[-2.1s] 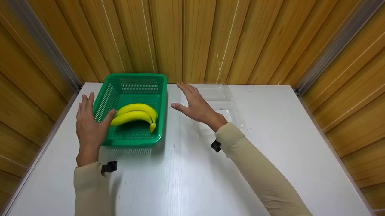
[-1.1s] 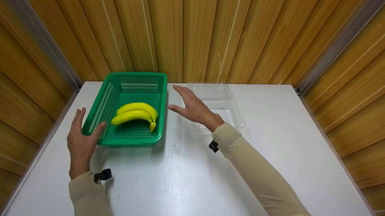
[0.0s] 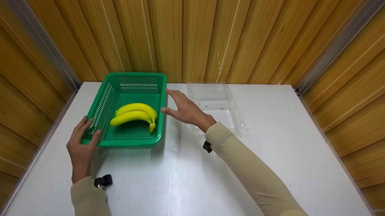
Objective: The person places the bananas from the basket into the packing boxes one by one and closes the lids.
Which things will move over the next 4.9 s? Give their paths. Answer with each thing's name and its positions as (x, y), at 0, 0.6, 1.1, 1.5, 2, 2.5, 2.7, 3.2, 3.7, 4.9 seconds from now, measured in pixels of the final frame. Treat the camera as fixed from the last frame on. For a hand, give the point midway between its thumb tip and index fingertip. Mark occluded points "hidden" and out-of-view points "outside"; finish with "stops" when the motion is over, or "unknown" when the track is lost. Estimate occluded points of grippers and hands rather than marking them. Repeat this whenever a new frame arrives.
bunch of yellow bananas: (137, 113) (137, 113) (137, 113) (137, 113) (137, 113) (134, 112) (134, 112) (134, 114) (134, 114) (130, 100)
right hand: (167, 101) (158, 101) (151, 104) (147, 105) (142, 106) (140, 111) (140, 113) (141, 116) (141, 115) (141, 101)

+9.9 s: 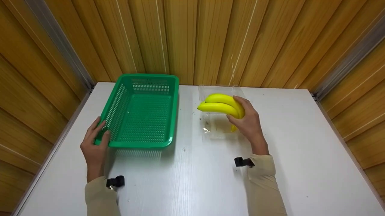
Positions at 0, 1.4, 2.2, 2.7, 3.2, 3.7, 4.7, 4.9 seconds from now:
bunch of yellow bananas: (223, 104) hidden (227, 111) (226, 112) stops

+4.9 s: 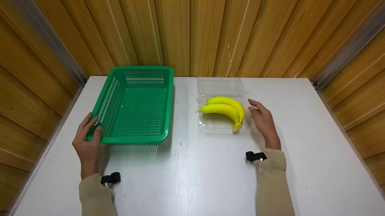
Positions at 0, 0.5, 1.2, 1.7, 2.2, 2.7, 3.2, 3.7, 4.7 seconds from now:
left hand: (101, 123) (101, 123) (99, 122) (94, 119) (101, 113) (126, 108) (139, 106) (154, 102) (192, 97)

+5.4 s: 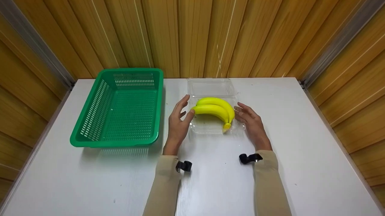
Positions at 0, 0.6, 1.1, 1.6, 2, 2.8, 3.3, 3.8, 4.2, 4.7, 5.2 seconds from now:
left hand: (194, 104) (193, 109) (192, 112) stops
right hand: (242, 109) (242, 110) (242, 110) (240, 109) (241, 109) (241, 101) stops

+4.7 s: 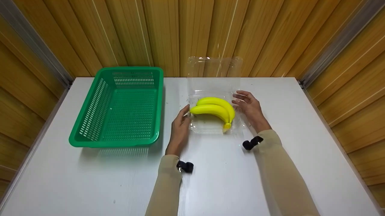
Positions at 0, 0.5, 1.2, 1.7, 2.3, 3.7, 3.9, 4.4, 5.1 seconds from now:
clear plastic box with hinged lid: (215, 100) (217, 103) (216, 111) (216, 112) stops
right hand: (240, 98) (240, 98) (240, 99) (242, 99) (243, 99) (248, 107) (249, 111) (246, 117) (244, 119)

